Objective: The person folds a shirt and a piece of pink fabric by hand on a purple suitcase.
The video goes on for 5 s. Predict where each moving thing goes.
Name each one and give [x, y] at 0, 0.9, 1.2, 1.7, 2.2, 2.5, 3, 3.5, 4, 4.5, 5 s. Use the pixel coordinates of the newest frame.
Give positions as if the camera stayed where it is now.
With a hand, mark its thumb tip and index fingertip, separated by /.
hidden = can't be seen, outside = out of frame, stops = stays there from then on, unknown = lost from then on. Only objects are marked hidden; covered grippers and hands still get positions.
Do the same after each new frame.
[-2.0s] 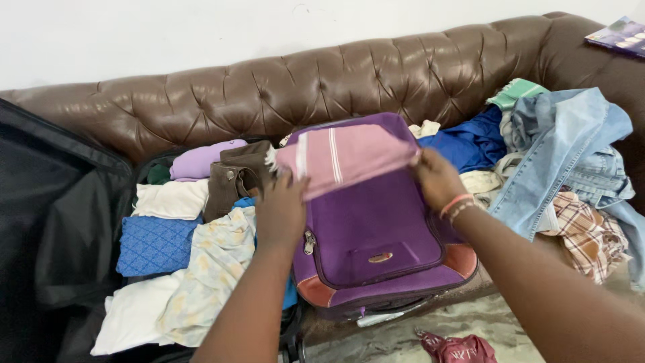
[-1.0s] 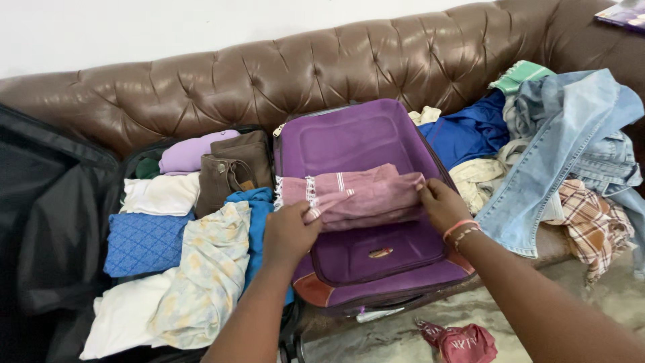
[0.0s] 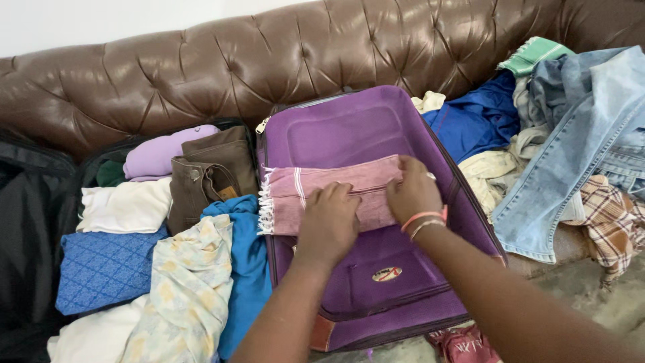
pink striped fringed cloth: [338, 194] [335, 204] [334, 205] [334, 205] [333, 206] [331, 205] [326, 205] [317, 206] [311, 202] stops
left hand: [351, 212]/[354, 198] [308, 221]/[288, 187] [308, 223]/[288, 187] [307, 223]/[287, 189] [305, 223]/[285, 189] [306, 221]/[285, 189] [306, 221]/[284, 191] [305, 221]/[284, 191] [304, 221]/[284, 191] [303, 220]/[279, 191] [295, 215]/[284, 191]
right hand: [393, 176]/[402, 156] [378, 212]/[388, 181] [376, 213]/[387, 182] [383, 208]/[406, 175] [395, 204]/[422, 166] [392, 196]/[396, 184] [360, 167]/[365, 169] [359, 176]/[368, 169] [319, 221]/[335, 197] [326, 201]/[335, 196] [341, 202]/[353, 178]

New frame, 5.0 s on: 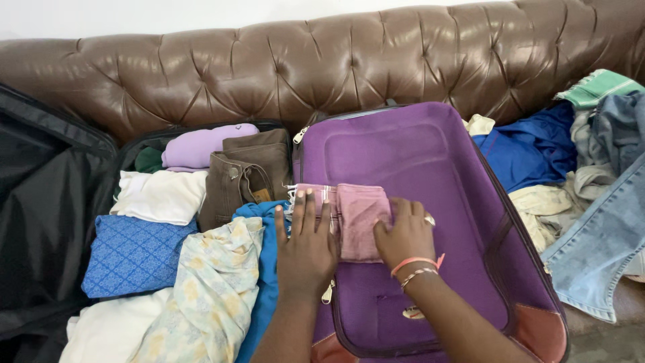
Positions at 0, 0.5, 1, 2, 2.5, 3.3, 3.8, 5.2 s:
pink striped fringed cloth: [348, 223] [359, 220] [347, 215] [337, 217] [348, 230] [347, 226] [239, 238] [137, 331]
left hand: [332, 230]/[323, 203] [339, 233]/[329, 203] [339, 239]/[326, 203] [329, 231]/[322, 206] [328, 233]/[311, 203] [330, 234]/[303, 212] [215, 237]/[233, 233] [151, 334]/[133, 293]
right hand: [379, 221]/[395, 198] [391, 214]/[402, 204] [335, 219]/[344, 200] [332, 243]/[335, 208] [372, 231]/[391, 212] [356, 230]/[362, 229] [238, 250]/[235, 228] outside/[135, 313]

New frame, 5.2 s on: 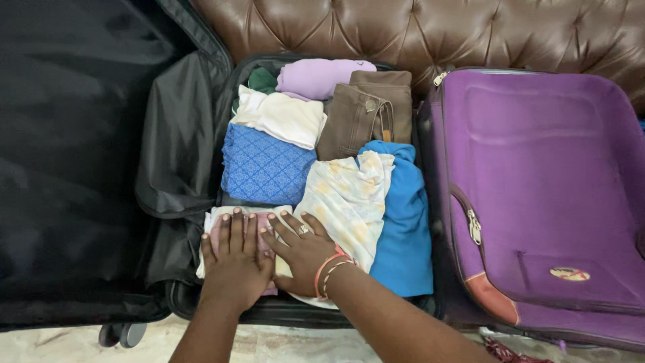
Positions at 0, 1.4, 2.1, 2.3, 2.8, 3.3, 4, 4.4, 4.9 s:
left hand: [267, 255]/[252, 214] [277, 258]/[261, 220] [502, 244]/[498, 212] [500, 243]/[492, 205] [516, 224]/[502, 174] [512, 203]/[496, 152] [507, 177]/[491, 131] [505, 163]/[490, 118] [503, 162]/[491, 116]
right hand: [276, 280]/[264, 231] [342, 272]/[324, 230] [487, 251]/[482, 215] [492, 256]/[480, 224] [608, 236]/[620, 198] [629, 203]/outside [644, 160]/[625, 178] [609, 156]/[603, 165] [577, 177]/[567, 185]

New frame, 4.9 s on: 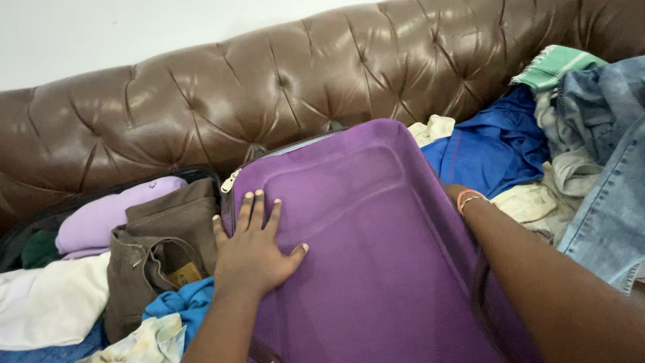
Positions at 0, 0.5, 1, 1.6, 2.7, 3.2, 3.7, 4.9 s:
cream patterned shirt: [525, 207] [525, 207] [525, 207] [531, 203] [517, 194] [575, 181] outside outside
left hand: [303, 249]/[277, 198] [303, 248]/[278, 198] [302, 246]/[277, 198] [300, 247]/[276, 197] [295, 250]/[277, 219] [305, 340]/[273, 275] [365, 336]/[329, 318] unknown
right hand: [433, 197]/[433, 205] [434, 202]/[435, 206] [456, 196]/[466, 203] [472, 181]/[488, 182] [578, 156]/[579, 152] outside unknown

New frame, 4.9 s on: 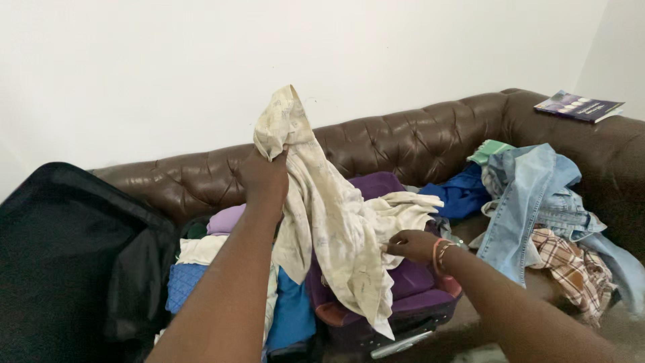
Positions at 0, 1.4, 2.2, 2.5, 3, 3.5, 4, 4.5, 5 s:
cream patterned shirt: [333, 217] [347, 232] [331, 219] [332, 224] [329, 233] [326, 238] [318, 233] [322, 224] [326, 206]
left hand: [285, 148]/[273, 148] [340, 150]/[324, 150] [299, 130]/[265, 134] [314, 170]/[273, 150] [292, 133]/[279, 155] [287, 145]/[275, 164] [283, 172]/[241, 145] [224, 170]/[217, 164] [187, 135]/[180, 141]
right hand: [385, 250]/[394, 248] [362, 107]/[350, 121] [409, 205]/[409, 194] [427, 168]/[428, 163] [373, 196]/[367, 203] [364, 211]/[368, 216] [375, 177]/[398, 127] [433, 118]/[435, 108] [456, 101]/[454, 91]

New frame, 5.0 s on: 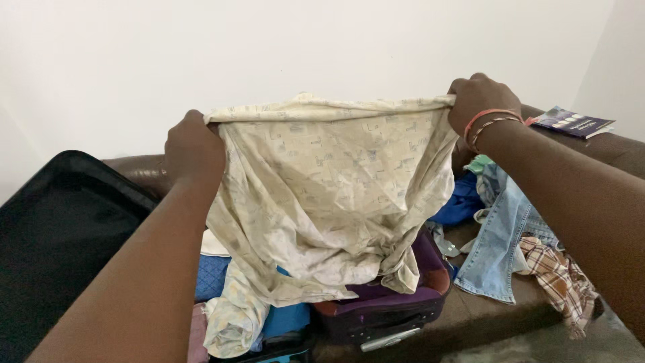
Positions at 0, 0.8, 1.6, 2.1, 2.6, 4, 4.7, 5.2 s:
cream patterned shirt: [333, 197] [360, 187] [345, 204] [346, 252] [337, 113] [341, 206] stops
left hand: [212, 124]/[205, 129] [204, 127]/[199, 131] [211, 144]/[213, 153] [255, 201]/[260, 219] [219, 52]/[224, 43] [336, 272]/[304, 242] [333, 250]/[320, 230] [329, 245]/[317, 234]
right hand: [459, 108]/[458, 99] [533, 56]/[507, 64] [460, 114]/[467, 131] [424, 181]/[425, 196] [436, 51]/[437, 48] [412, 254]/[425, 224] [407, 248]/[418, 220] [408, 246]/[418, 221]

